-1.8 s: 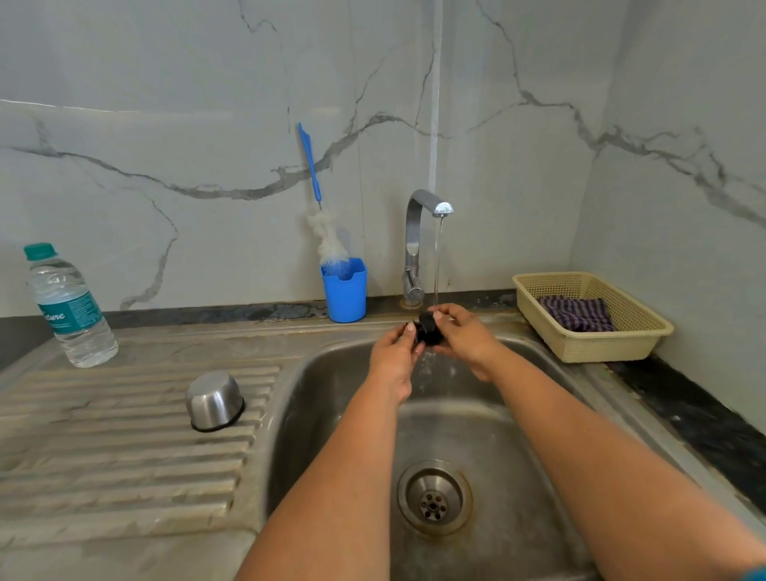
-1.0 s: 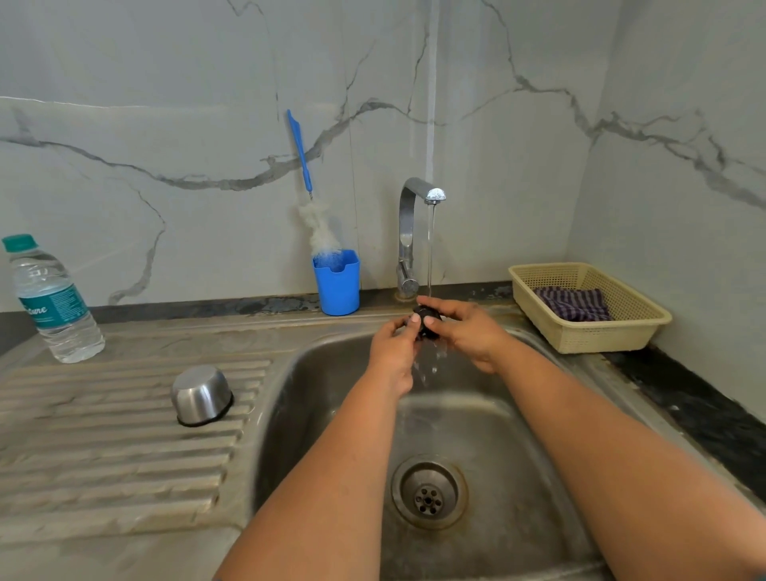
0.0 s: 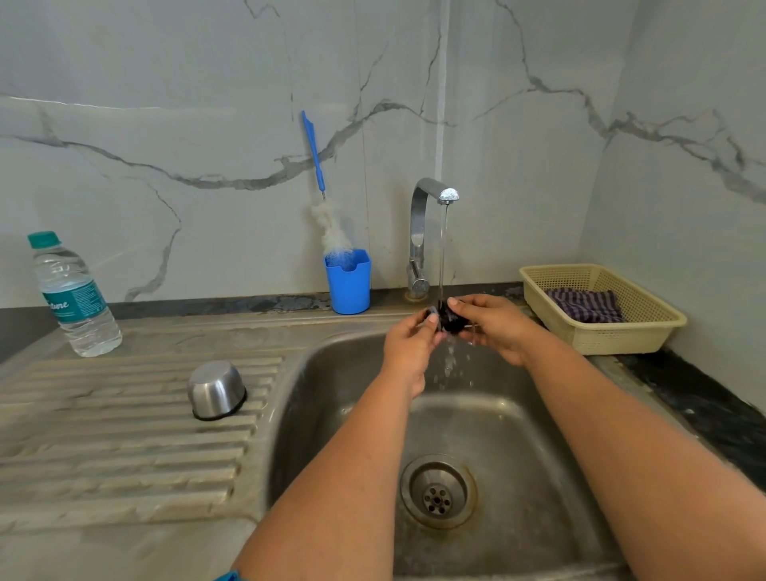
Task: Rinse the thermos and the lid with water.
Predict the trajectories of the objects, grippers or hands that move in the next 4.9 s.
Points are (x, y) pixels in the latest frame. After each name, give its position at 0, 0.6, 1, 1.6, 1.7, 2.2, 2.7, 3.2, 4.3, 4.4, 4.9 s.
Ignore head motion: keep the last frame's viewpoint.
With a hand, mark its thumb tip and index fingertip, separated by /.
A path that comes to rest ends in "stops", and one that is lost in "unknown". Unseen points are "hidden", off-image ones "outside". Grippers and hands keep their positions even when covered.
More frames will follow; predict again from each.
black thermos stopper: (450, 316) (452, 326) (442, 317) (432, 314) (432, 316) (442, 317) (439, 313) (435, 309) (436, 321) stops
left hand: (435, 322)/(434, 315) (440, 319)/(442, 313) (436, 312)/(438, 309) (424, 312)/(433, 311) (427, 313)/(430, 310) (433, 308)/(437, 308) (431, 303)/(435, 306) (429, 304)/(430, 306) (427, 310)/(436, 312) (430, 312)/(437, 313) (423, 315)/(433, 315)
right hand: (448, 306)/(445, 304) (443, 304)/(433, 309) (443, 303)/(440, 302) (430, 301)/(428, 304) (433, 301)/(431, 311) (442, 295)/(444, 306) (442, 295)/(434, 290) (439, 318)/(439, 291) (437, 323)/(433, 308) (440, 330)/(436, 313) (440, 310)/(439, 298)

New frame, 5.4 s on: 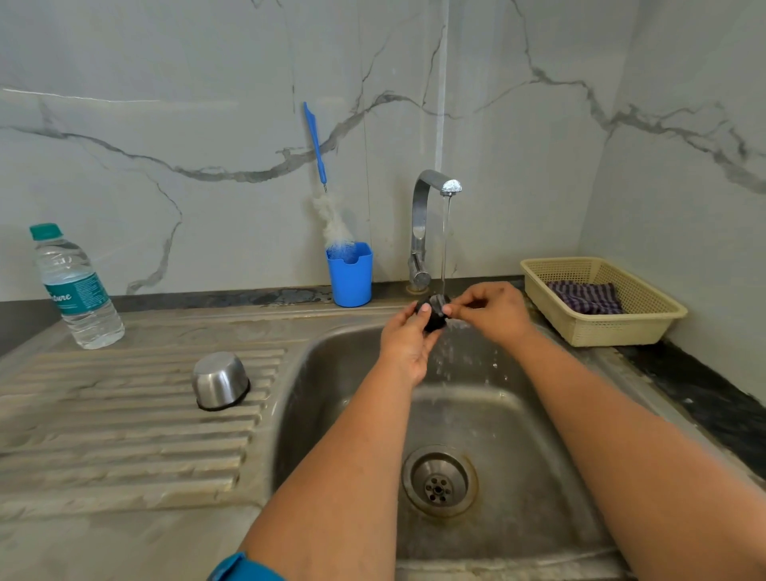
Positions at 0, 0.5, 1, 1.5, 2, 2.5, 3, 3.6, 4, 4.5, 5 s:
black thermos stopper: (433, 314) (450, 311) (443, 306) (443, 310) (437, 312) (430, 306) (436, 311) (433, 315) (434, 313) (453, 316) (445, 310)
left hand: (429, 311)/(426, 307) (461, 322)/(442, 307) (452, 318)/(426, 301) (458, 325)/(437, 297) (456, 327)/(435, 302) (450, 315)/(425, 304) (455, 328)/(429, 308) (454, 333)/(425, 315) (453, 329)/(425, 311) (441, 312)/(440, 302) (444, 318)/(435, 296)
right hand: (445, 305)/(451, 303) (464, 301)/(453, 302) (452, 289)/(444, 293) (448, 291)/(452, 293) (445, 292)/(451, 316) (444, 300)/(431, 286) (439, 314)/(446, 305) (441, 299)/(438, 294) (442, 296)/(441, 293) (449, 283)/(452, 294) (453, 295)/(448, 295)

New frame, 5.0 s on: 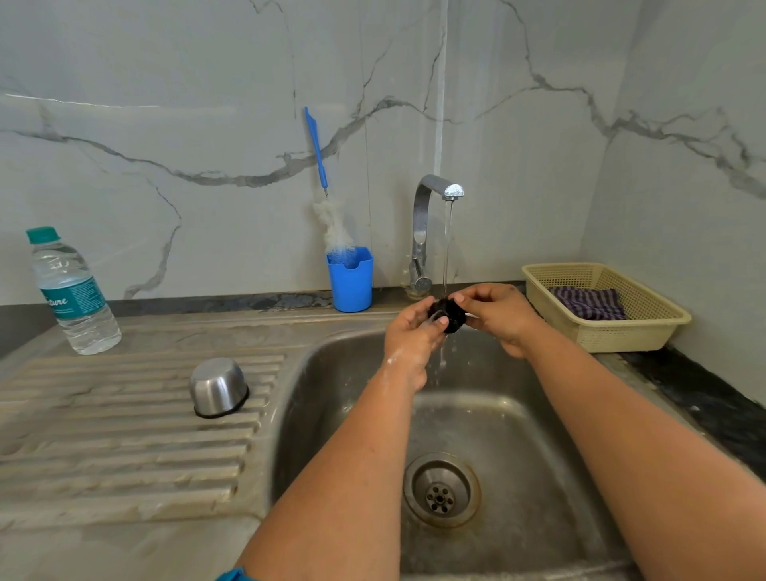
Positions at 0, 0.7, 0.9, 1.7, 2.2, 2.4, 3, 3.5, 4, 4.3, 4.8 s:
black thermos stopper: (446, 315) (439, 322) (444, 322) (455, 309) (434, 319) (435, 318) (432, 320) (439, 318) (445, 316) (441, 319) (447, 324)
left hand: (446, 323)/(436, 301) (432, 315)/(435, 305) (439, 317)/(440, 306) (442, 313)/(439, 309) (436, 309)/(430, 306) (429, 305)/(424, 306) (416, 309)/(424, 312) (427, 320)/(429, 311) (432, 328)/(432, 320) (424, 326)/(428, 320) (432, 322)/(436, 322)
right hand: (455, 300)/(450, 300) (443, 314)/(440, 298) (448, 309)/(437, 300) (463, 291)/(453, 305) (440, 311)/(431, 298) (439, 337)/(432, 301) (435, 348)/(440, 311) (449, 325)/(439, 305) (437, 317)/(445, 299) (438, 314)/(443, 302) (447, 338)/(439, 307)

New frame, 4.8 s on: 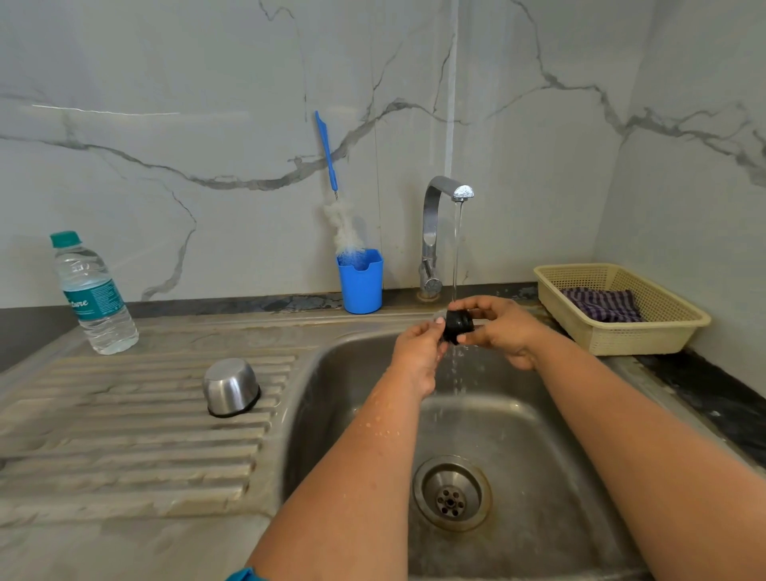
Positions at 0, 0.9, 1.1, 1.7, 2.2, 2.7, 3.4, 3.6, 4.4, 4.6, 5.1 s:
black thermos stopper: (457, 326) (459, 395) (467, 327) (376, 422) (62, 460) (38, 472) stops
steel thermos cup lid: (231, 387) (231, 387) (231, 387) (231, 387) (231, 387) (231, 387) (351, 347) (458, 344) (451, 316) (448, 313) (443, 310)
left hand: (442, 323)/(446, 324) (418, 391)/(420, 387) (400, 415)/(417, 401) (213, 480)/(236, 464) outside outside (152, 440)/(149, 434) (335, 392)/(336, 389) (456, 310)/(468, 316) (444, 307)/(457, 310) (437, 303)/(449, 311)
right hand: (457, 340)/(449, 308) (443, 384)/(442, 371) (465, 339)/(457, 327) (345, 449)/(359, 398) (24, 501)/(55, 427) (9, 505)/(39, 400) (330, 344)/(350, 324) (447, 327)/(464, 329) (465, 296)/(452, 302) (456, 300)/(453, 299) (454, 299)/(448, 302)

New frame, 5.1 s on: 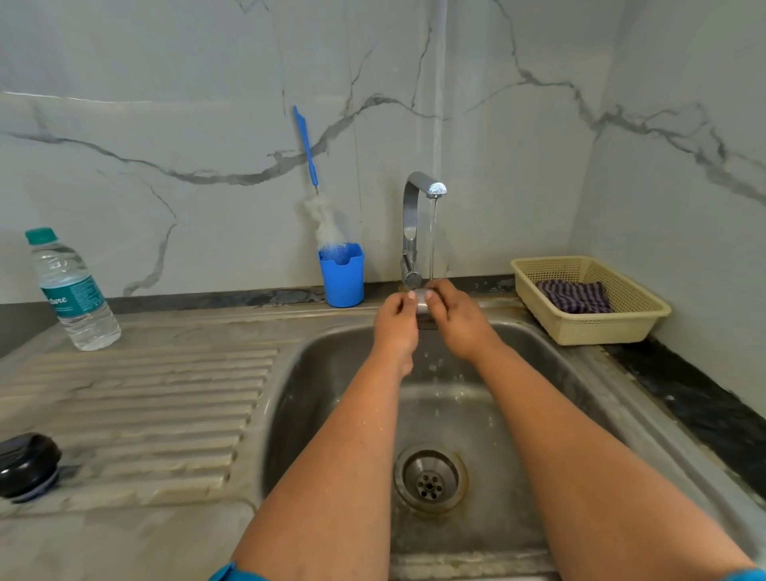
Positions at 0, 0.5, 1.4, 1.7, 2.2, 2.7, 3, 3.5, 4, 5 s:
steel thermos cup lid: (421, 303) (426, 305) (420, 304) (443, 301) (426, 303) (433, 309) (426, 305) (428, 298) (428, 299) (373, 462)
left hand: (415, 296)/(426, 304) (418, 299)/(426, 305) (409, 303)/(412, 296) (433, 299)/(432, 292) (424, 303)/(418, 290) (437, 308)/(420, 298) (427, 299)/(418, 297) (443, 307)/(426, 296) (415, 289)/(428, 298) (383, 340)/(388, 336)
right hand: (431, 293)/(426, 295) (434, 292)/(431, 287) (424, 305)/(421, 281) (445, 278)/(435, 286) (426, 289)/(418, 279) (440, 283)/(433, 281) (440, 281)/(428, 295) (445, 294)/(440, 270) (435, 325)/(435, 310) (429, 386)/(414, 379)

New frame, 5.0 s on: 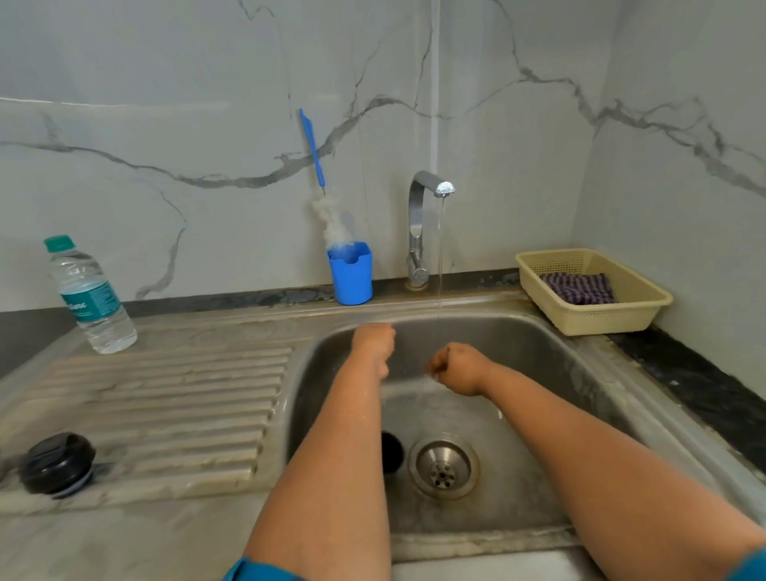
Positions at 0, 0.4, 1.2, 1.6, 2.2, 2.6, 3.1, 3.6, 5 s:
steel thermos cup lid: (388, 453) (445, 465) (446, 383) (440, 313) (439, 299) (440, 305) (433, 307) (433, 301) (425, 319)
left hand: (393, 336)/(398, 331) (361, 364)/(368, 356) (398, 348)/(387, 352) (428, 302)/(447, 320) (426, 290)/(437, 301) (432, 293)/(435, 302) (422, 292)/(432, 306) (422, 297)/(437, 307) (411, 296)/(435, 324)
right hand: (440, 378)/(424, 372) (422, 472)/(404, 439) (439, 364)/(448, 353) (434, 327)/(446, 289) (453, 318)/(433, 305) (444, 332)/(424, 309) (455, 335)/(418, 314) (443, 317)/(429, 313) (435, 337)/(426, 339)

